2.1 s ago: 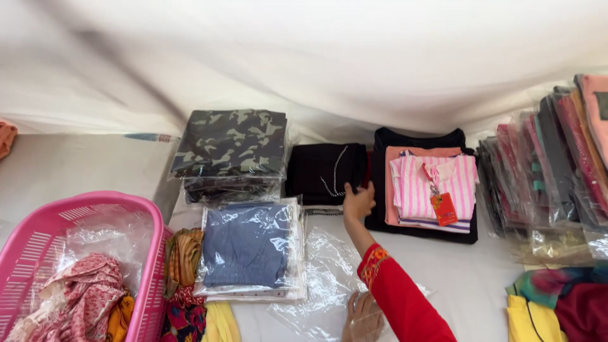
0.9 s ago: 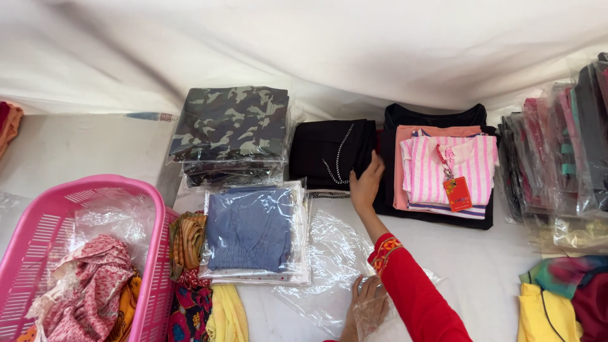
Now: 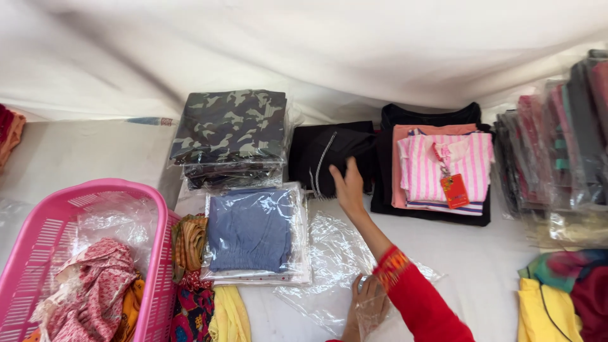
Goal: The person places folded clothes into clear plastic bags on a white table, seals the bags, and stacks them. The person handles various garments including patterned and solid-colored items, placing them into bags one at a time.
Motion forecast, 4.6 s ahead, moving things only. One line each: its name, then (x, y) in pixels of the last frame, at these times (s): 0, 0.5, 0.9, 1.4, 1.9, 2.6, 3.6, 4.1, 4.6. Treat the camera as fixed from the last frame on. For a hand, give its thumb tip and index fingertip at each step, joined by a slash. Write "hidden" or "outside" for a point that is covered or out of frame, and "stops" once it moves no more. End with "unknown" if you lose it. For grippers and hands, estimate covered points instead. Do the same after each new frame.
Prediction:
folded black garment with drawstring: (337, 160) (395, 270) (401, 279) (434, 303) (446, 328) (430, 324) (385, 291) (357, 281) (393, 304)
clear plastic bag: (337, 271) (341, 264) (336, 264) (353, 281) (358, 286) (361, 297) (365, 285) (361, 286) (388, 299)
left hand: (387, 298)/(385, 287) (393, 301)/(393, 291) (363, 288)/(368, 278) outside/(427, 323) (401, 333)/(409, 304) (389, 323)/(399, 312) (392, 332)/(401, 314) (399, 333)/(393, 298) outside/(441, 332)
right hand: (333, 168)/(345, 161) (424, 285)/(419, 277) (430, 296)/(437, 274) (422, 308)/(428, 297) outside/(463, 329) outside/(440, 327) (392, 320)/(384, 292) (358, 316)/(356, 286) outside/(397, 316)

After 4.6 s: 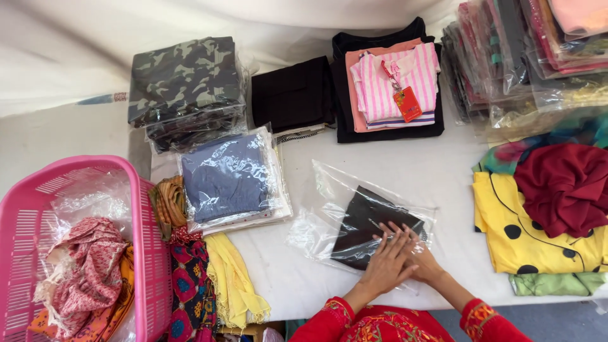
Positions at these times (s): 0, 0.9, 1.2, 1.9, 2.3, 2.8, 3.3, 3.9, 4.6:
folded black garment with drawstring: (372, 226) (327, 216) (325, 214) (325, 213) (338, 214) (354, 208) (351, 186) (354, 223) (365, 228)
clear plastic bag: (366, 220) (358, 223) (360, 224) (353, 224) (365, 232) (381, 230) (356, 193) (361, 227) (368, 231)
left hand: (417, 268)/(414, 237) (400, 272)/(398, 241) (360, 249)/(351, 229) (370, 265)/(360, 243) (339, 269)/(329, 262) (347, 262)/(345, 259) (314, 216)/(312, 214) (326, 274)/(324, 268) (324, 256)/(326, 257)
right hand: (383, 261)/(376, 234) (344, 242)/(337, 218) (426, 252)/(424, 232) (362, 210)/(368, 185) (382, 215)/(390, 210) (418, 215)/(417, 221) (424, 176)/(421, 175) (418, 254)/(415, 252) (421, 246)/(418, 248)

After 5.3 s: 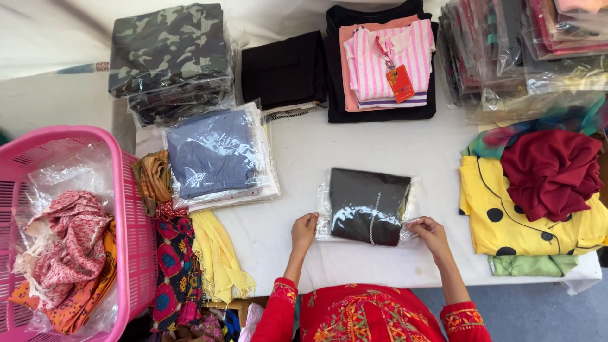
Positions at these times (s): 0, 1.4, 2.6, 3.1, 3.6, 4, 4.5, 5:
folded black garment with drawstring: (369, 206) (362, 201) (361, 199) (362, 202) (367, 204) (347, 182) (218, 156) (222, 152)
clear plastic bag: (369, 208) (364, 202) (364, 201) (363, 203) (369, 204) (350, 182) (222, 157) (224, 155)
left hand: (318, 212)/(319, 223) (322, 219)/(313, 198) (360, 217)/(351, 192) (316, 212)/(308, 204) (327, 207)/(325, 206) (302, 188)/(301, 183) (185, 175)/(173, 168) (222, 147)/(200, 127)
right hand: (412, 225)/(409, 222) (403, 210)/(416, 192) (366, 210)/(373, 185) (407, 209)/(419, 201) (408, 209)/(420, 198) (389, 194)/(400, 182) (262, 151)/(269, 135) (231, 158)/(234, 125)

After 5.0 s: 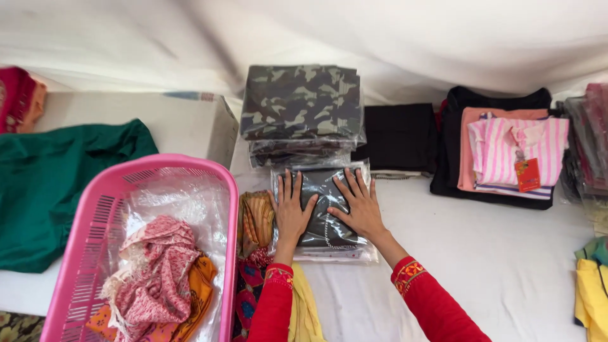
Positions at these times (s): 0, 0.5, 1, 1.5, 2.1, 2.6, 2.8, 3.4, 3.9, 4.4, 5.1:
clear plastic bag: hidden hidden hidden hidden hidden hidden hidden (319, 212) (400, 295) (439, 288) (453, 289)
pink patterned cloth: (154, 274) (154, 274) (154, 274) (154, 274) (154, 274) (157, 265) (156, 254) stops
orange paisley cloth: (198, 290) (198, 290) (198, 290) (198, 290) (184, 303) (168, 290) (144, 295) (124, 317) stops
left hand: (316, 196)/(298, 172) (315, 198)/(296, 173) (314, 198)/(295, 174) (295, 201)/(280, 182) (187, 313)/(177, 312) (151, 311)/(145, 305) (108, 310)/(101, 308) (386, 311)/(387, 291) outside outside (409, 301)/(406, 273)
right hand: (328, 211)/(336, 177) (325, 210)/(333, 177) (324, 211)/(332, 179) (361, 225)/(376, 190) (439, 319)/(473, 303) (440, 320)/(471, 300) (439, 318)/(469, 299) (446, 311)/(464, 292) (447, 321)/(466, 303) (503, 279)/(519, 267) (505, 319)/(514, 298)

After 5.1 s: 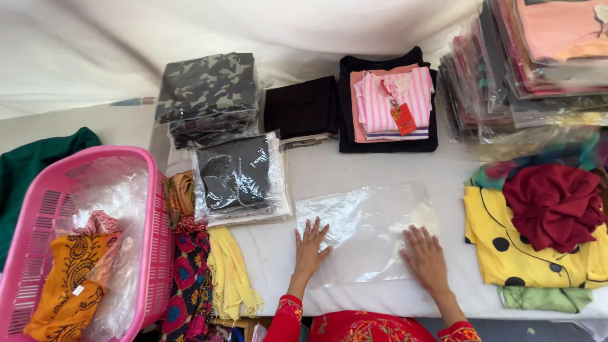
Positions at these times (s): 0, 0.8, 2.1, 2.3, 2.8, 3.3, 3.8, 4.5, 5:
clear plastic bag: (366, 233) (361, 233) (347, 236) (343, 225) (337, 229) (331, 231) (337, 232) (342, 229) (352, 233)
left hand: (332, 251)/(328, 227) (344, 278)/(345, 274) (356, 196)/(352, 195) (310, 168)/(313, 156) (365, 260)/(358, 226) (387, 271)/(382, 236) (398, 275)/(386, 241) (382, 258)/(379, 238) (327, 145)/(309, 121)
right hand: (408, 251)/(413, 231) (389, 277)/(396, 240) (360, 247)/(357, 239) (393, 234)/(385, 235) (397, 238)/(400, 229) (392, 236)/(401, 217) (361, 238)/(364, 213) (378, 228)/(384, 213) (377, 231)/(385, 212)

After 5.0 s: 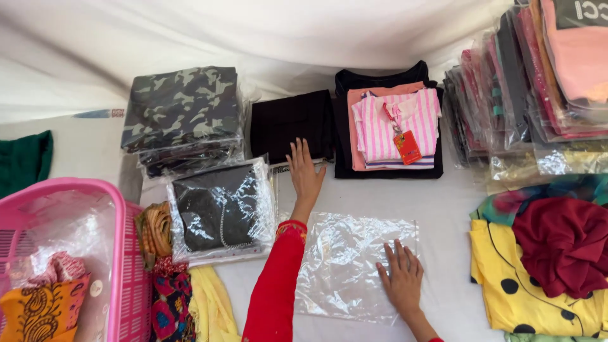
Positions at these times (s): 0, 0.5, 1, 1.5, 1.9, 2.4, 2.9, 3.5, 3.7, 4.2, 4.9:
folded black garment with drawstring: (291, 126) (282, 124) (286, 123) (328, 159) (368, 259) (374, 265) (387, 272) (455, 302) (456, 310) (453, 321) (437, 314)
left hand: (325, 166)/(304, 140) (302, 139)/(291, 139) (303, 150)/(294, 132) (322, 187)/(331, 167) (383, 309)/(390, 285) (338, 262)/(320, 249) (405, 320)/(391, 284) (409, 295)/(410, 267) (416, 298)/(415, 269) (402, 289)/(407, 268) (420, 307)/(434, 286)
right hand: (379, 265)/(388, 244) (377, 266)/(386, 246) (377, 267)/(386, 247) (380, 267)/(389, 246) (410, 263)/(408, 255) (400, 262)/(408, 257) (379, 277)/(394, 258) (454, 298)/(463, 288) (458, 308)/(468, 295) (475, 321)/(444, 294) (439, 312)/(425, 292)

